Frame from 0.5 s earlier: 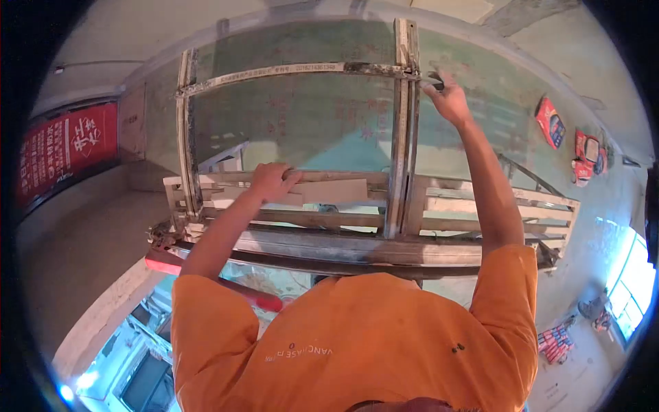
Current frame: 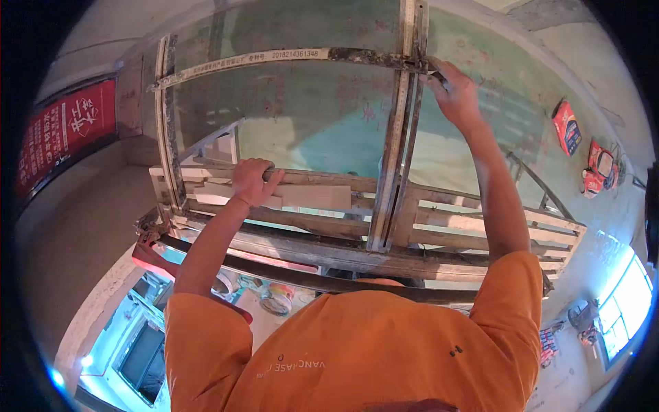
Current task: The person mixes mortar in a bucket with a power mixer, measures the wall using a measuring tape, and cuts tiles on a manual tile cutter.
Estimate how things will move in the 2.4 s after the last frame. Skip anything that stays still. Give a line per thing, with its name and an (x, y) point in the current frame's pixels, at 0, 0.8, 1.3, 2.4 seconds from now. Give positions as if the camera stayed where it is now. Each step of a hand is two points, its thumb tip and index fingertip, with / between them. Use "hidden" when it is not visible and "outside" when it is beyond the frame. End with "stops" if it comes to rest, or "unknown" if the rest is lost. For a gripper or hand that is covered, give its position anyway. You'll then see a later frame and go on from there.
metal locking lever of the tile cutter guide: (438, 76) (439, 75) (421, 56) (428, 78)
right hand: (428, 79)/(429, 62) (427, 73)/(428, 56) (415, 61)/(425, 42) (441, 74)/(436, 62)

